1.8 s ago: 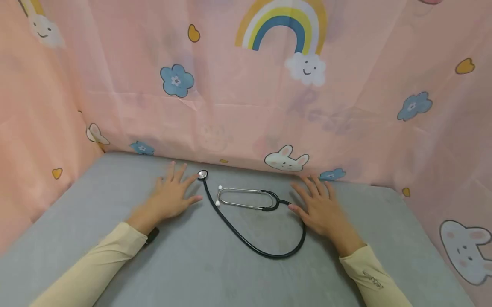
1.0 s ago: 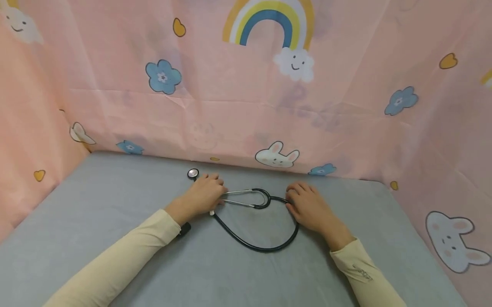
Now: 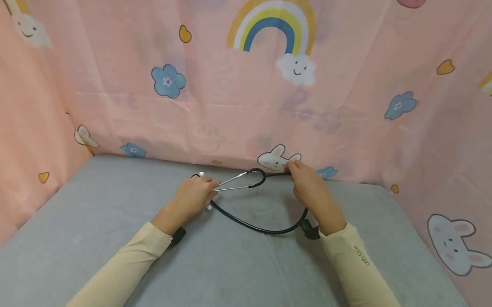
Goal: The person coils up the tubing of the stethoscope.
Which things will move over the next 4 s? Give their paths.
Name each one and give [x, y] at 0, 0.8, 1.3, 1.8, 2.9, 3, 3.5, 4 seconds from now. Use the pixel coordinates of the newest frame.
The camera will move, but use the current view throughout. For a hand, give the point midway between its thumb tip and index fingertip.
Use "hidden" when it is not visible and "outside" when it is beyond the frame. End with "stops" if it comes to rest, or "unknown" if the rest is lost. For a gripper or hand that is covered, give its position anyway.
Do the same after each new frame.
black and silver stethoscope: [244, 188] [242, 191] [243, 203] [251, 212] [247, 191] [246, 188] [232, 170] [229, 170]
left hand: [228, 189] [229, 185] [232, 193] [241, 199] [242, 188] [240, 184] [226, 169] [226, 168]
right hand: [295, 174] [292, 167] [279, 170] [268, 184] [242, 192] [238, 191] [234, 187] [232, 193]

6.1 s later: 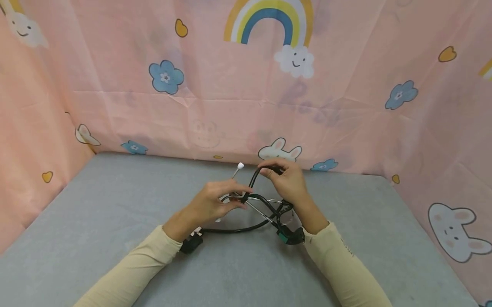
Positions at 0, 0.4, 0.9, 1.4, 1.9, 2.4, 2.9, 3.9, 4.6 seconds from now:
black and silver stethoscope: [254, 203] [252, 202] [248, 185] [235, 174] [224, 163] [238, 183] [246, 203] [252, 202] [244, 188]
left hand: [256, 201] [255, 200] [247, 186] [232, 169] [224, 162] [239, 181] [241, 201] [255, 201] [244, 188]
right hand: [266, 168] [266, 167] [261, 173] [239, 191] [226, 201] [247, 188] [255, 181] [260, 173] [274, 164]

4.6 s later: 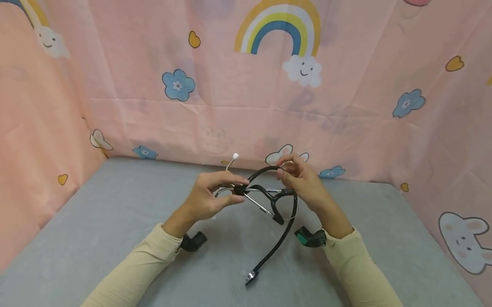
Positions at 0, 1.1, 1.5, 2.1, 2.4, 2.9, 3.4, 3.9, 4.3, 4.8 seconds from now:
black and silver stethoscope: [252, 193] [229, 165] [234, 169] [246, 189] [253, 200] [256, 206] [256, 204] [245, 186] [247, 181] [233, 164]
left hand: [252, 192] [232, 162] [237, 167] [250, 186] [258, 202] [262, 207] [260, 205] [251, 190] [250, 183] [238, 165]
right hand: [282, 169] [239, 203] [243, 204] [257, 186] [264, 180] [267, 180] [266, 179] [266, 181] [270, 173] [243, 193]

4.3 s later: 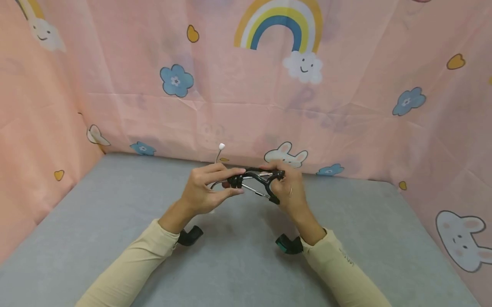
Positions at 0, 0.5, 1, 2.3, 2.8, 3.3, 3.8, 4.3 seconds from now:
black and silver stethoscope: [246, 179] [232, 162] [232, 165] [228, 162] [248, 185] [257, 203] [255, 197] [253, 198]
left hand: [249, 181] [237, 162] [236, 165] [233, 163] [252, 187] [259, 204] [260, 198] [257, 197]
right hand: [269, 171] [242, 190] [243, 190] [244, 194] [261, 180] [270, 184] [267, 173] [265, 175]

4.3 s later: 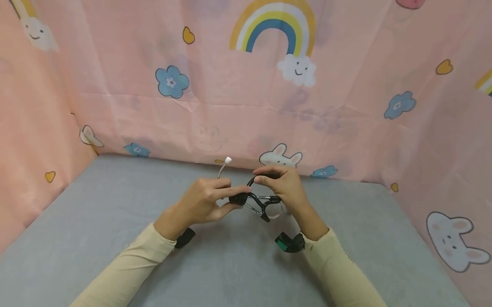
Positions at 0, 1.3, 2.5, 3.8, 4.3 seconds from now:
black and silver stethoscope: [248, 199] [224, 164] [244, 199] [229, 165] [229, 168]
left hand: [252, 198] [232, 165] [250, 198] [234, 164] [236, 168]
right hand: [260, 176] [242, 189] [259, 185] [247, 191] [246, 188]

